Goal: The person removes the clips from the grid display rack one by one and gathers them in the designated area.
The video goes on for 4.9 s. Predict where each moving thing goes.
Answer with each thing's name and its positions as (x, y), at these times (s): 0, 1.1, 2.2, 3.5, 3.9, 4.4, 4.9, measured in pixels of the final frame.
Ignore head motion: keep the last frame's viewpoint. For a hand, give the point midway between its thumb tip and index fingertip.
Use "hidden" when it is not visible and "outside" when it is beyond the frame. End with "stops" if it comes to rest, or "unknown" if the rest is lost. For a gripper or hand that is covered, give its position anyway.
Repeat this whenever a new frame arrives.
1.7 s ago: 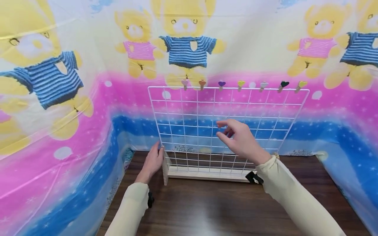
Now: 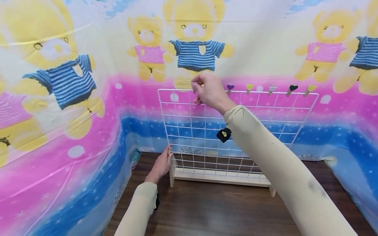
pink heart clip: (194, 87) (201, 95) (214, 163) (231, 197) stops
right hand: (187, 88) (194, 95) (206, 159) (223, 191) (224, 193) (224, 192) (227, 183)

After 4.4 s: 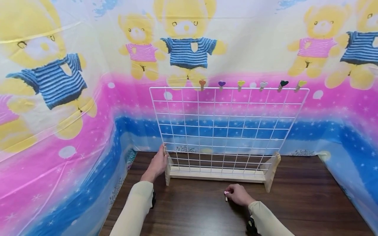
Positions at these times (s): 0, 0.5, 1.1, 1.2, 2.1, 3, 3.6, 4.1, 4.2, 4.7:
orange heart clip: (202, 84) (202, 84) (202, 84) (202, 84) (202, 84) (202, 84) (202, 83) (209, 100) (212, 107) (226, 141)
right hand: (220, 190) (222, 181) (218, 155) (217, 148) (199, 89) (195, 86) (195, 84) (202, 100) (204, 107) (218, 139)

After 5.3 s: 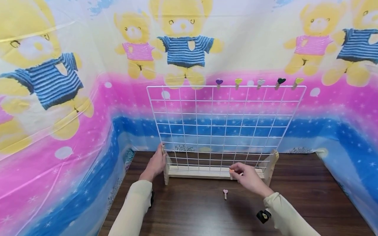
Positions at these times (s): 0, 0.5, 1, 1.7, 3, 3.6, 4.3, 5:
orange heart clip: (231, 172) (233, 187) (235, 192) stops
right hand: (224, 168) (226, 182) (228, 186) (229, 188) (229, 167) (226, 142) (220, 101) (211, 84)

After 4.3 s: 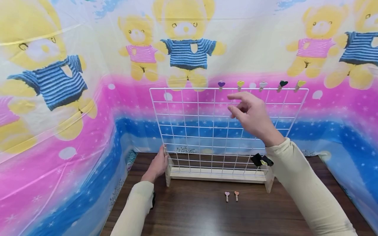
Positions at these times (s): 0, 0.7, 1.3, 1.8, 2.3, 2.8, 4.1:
purple heart clip: (221, 85) (222, 84) (221, 85) (224, 90) (235, 119) (243, 144) (242, 180)
right hand: (222, 103) (213, 86) (213, 88) (217, 92) (228, 119) (235, 141) (234, 176)

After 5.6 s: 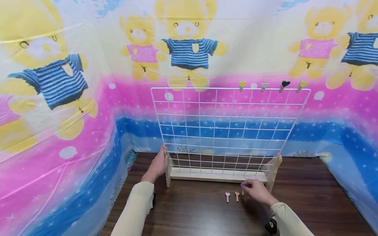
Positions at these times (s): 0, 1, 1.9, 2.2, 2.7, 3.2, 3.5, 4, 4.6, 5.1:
yellow heart clip: (242, 85) (242, 85) (242, 85) (242, 85) (242, 85) (242, 85) (242, 85) (241, 83) (240, 83) (244, 99)
right hand: (235, 183) (238, 189) (238, 189) (238, 185) (240, 150) (242, 102) (236, 85) (234, 83) (232, 84) (236, 98)

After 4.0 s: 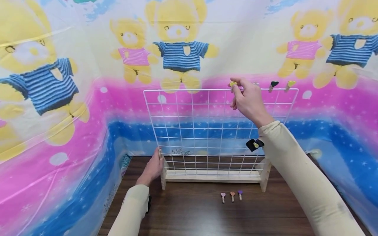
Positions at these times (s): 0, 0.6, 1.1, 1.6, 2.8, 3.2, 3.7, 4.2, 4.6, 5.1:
yellow heart clip: (232, 85) (231, 84) (235, 100) (235, 141) (227, 200) (226, 207) (223, 208) stops
right hand: (225, 84) (223, 85) (227, 99) (227, 139) (221, 195) (219, 201) (217, 203) (216, 204) (217, 203) (224, 182)

